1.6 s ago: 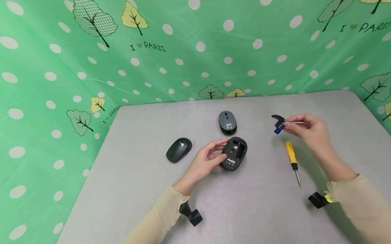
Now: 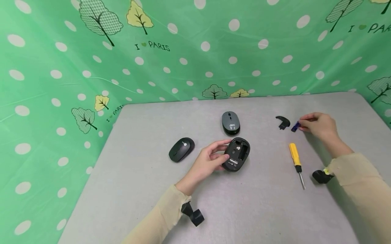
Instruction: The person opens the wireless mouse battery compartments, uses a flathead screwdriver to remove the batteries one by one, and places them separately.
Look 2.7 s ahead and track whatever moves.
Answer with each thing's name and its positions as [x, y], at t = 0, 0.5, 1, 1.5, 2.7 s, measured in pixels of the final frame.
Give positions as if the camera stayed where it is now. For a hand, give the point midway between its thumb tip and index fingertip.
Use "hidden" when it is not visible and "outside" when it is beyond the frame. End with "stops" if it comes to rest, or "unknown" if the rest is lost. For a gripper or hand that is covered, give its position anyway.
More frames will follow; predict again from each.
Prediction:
right hand: [301, 120] [305, 121] [292, 128] [269, 138] [249, 146]

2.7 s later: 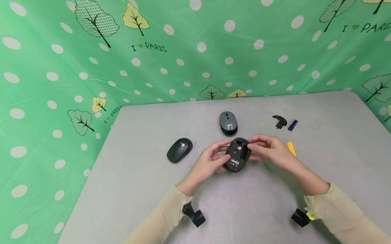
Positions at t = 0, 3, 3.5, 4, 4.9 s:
black wireless mouse: [237, 155] hidden [315, 126] stops
left hand: [229, 149] [224, 151] [223, 151] [219, 148] [188, 129]

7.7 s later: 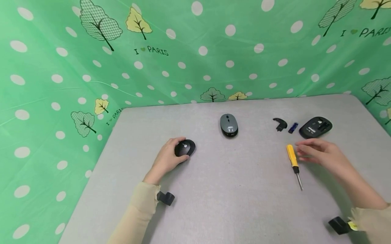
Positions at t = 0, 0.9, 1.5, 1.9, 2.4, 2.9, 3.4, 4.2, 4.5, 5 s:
black wireless mouse: [184, 150] [198, 150] [213, 155] [224, 159] [232, 161] [232, 162] [238, 160] [237, 165] stops
left hand: [185, 148] [196, 145] [210, 150] [220, 154] [227, 157] [227, 159] [229, 162] [228, 154] stops
right hand: [297, 147] [276, 150] [256, 153] [242, 154] [239, 156] [242, 157] [240, 150] [237, 155] stops

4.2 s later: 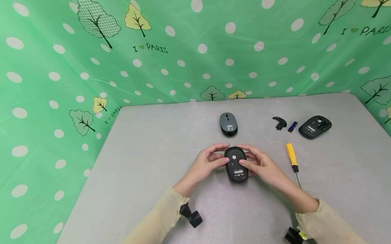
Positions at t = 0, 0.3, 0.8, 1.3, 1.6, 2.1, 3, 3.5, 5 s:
black battery cover: [236, 151] [236, 151] [234, 149] [236, 149] [236, 150] [234, 153] [231, 149] [219, 142] [163, 143]
left hand: [228, 153] [228, 154] [227, 153] [229, 155] [228, 151] [227, 154] [221, 149] [209, 141] [153, 139]

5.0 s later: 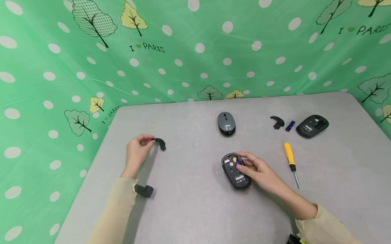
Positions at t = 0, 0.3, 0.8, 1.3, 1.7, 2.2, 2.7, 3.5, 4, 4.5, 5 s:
black wireless mouse: [236, 170] [236, 171] [236, 171] [237, 171] [237, 171] [236, 171] [236, 171] [235, 169] [234, 167] [233, 164] [232, 164]
black battery cover: [161, 143] [160, 144] [157, 144] [152, 144] stops
left hand: [150, 139] [149, 141] [147, 141] [142, 140] [141, 140] [150, 135] [171, 135] [204, 152] [216, 159] [223, 158] [225, 158]

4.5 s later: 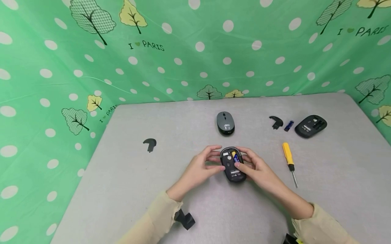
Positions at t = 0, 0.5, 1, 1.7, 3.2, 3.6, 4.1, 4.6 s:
black wireless mouse: [233, 164] [231, 163] [230, 161] [227, 163] stops
yellow-handled screwdriver: [290, 163] [290, 163] [290, 163] [290, 163] [290, 163] [290, 163] [288, 162] [281, 156]
right hand: [234, 156] [232, 156] [235, 155] [259, 146] [289, 144] [286, 150] [285, 150] [281, 145]

